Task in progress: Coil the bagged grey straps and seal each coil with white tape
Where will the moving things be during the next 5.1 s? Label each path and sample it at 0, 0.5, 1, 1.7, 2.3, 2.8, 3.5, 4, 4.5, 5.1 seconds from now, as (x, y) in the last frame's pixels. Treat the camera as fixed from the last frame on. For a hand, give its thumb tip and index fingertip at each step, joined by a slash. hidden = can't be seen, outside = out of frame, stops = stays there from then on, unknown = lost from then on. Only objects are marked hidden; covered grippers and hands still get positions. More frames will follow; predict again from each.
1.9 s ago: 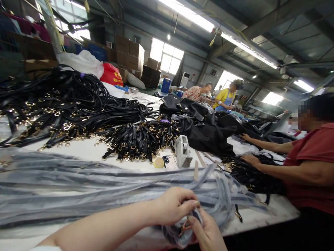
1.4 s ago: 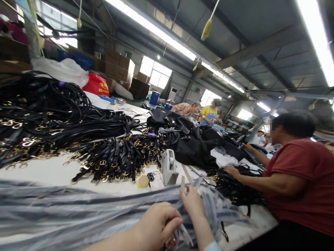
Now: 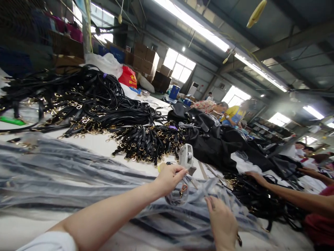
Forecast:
bagged grey strap coil: (177, 191) (178, 192) (182, 207) (202, 228) (185, 230) (191, 229) (179, 219) hidden hidden (191, 211)
white paper strip: (201, 192) (219, 196) (200, 217) (209, 216) (204, 211) (204, 216) (193, 215) hidden hidden (198, 209)
left hand: (187, 171)/(187, 179) (188, 172)/(188, 179) (195, 190)/(194, 197) (206, 223)/(192, 227) (200, 215)/(192, 223) (198, 230)/(201, 213) (195, 214)/(198, 213) unknown
right hand: (210, 200)/(213, 200) (226, 215)/(229, 213) unknown

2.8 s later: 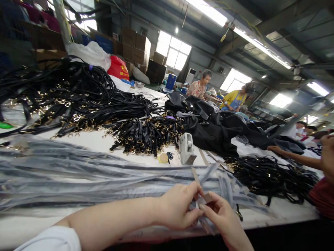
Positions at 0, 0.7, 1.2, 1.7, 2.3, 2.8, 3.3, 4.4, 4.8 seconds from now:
bagged grey strap coil: (192, 213) (180, 205) hidden hidden (191, 196) (190, 192) (190, 191) (192, 193) (191, 190)
white paper strip: (204, 200) (194, 201) hidden hidden (199, 195) (198, 194) (198, 195) (199, 192) (197, 187)
left hand: (199, 213)/(201, 198) (195, 199)/(199, 197) unknown
right hand: (200, 203)/(199, 205) (209, 195)/(202, 189) (192, 150)/(192, 154) (194, 159)/(195, 164) (195, 162)/(195, 168) (199, 163)/(200, 163) (229, 173)/(222, 163) (227, 201)/(216, 186) (217, 203)/(207, 189)

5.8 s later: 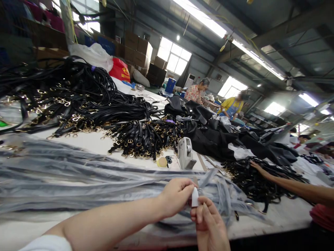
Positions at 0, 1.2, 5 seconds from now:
bagged grey strap coil: (191, 202) (185, 198) (210, 151)
white paper strip: (195, 197) (193, 189) hidden
left hand: (193, 188)/(197, 194) (193, 184)/(196, 182) unknown
right hand: (205, 206)/(199, 200) (197, 198)/(190, 198) (198, 152)/(199, 151)

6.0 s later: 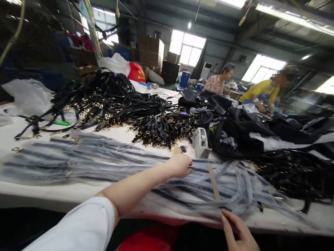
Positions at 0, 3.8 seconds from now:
left hand: (193, 170)/(189, 168) (229, 220)/(220, 221)

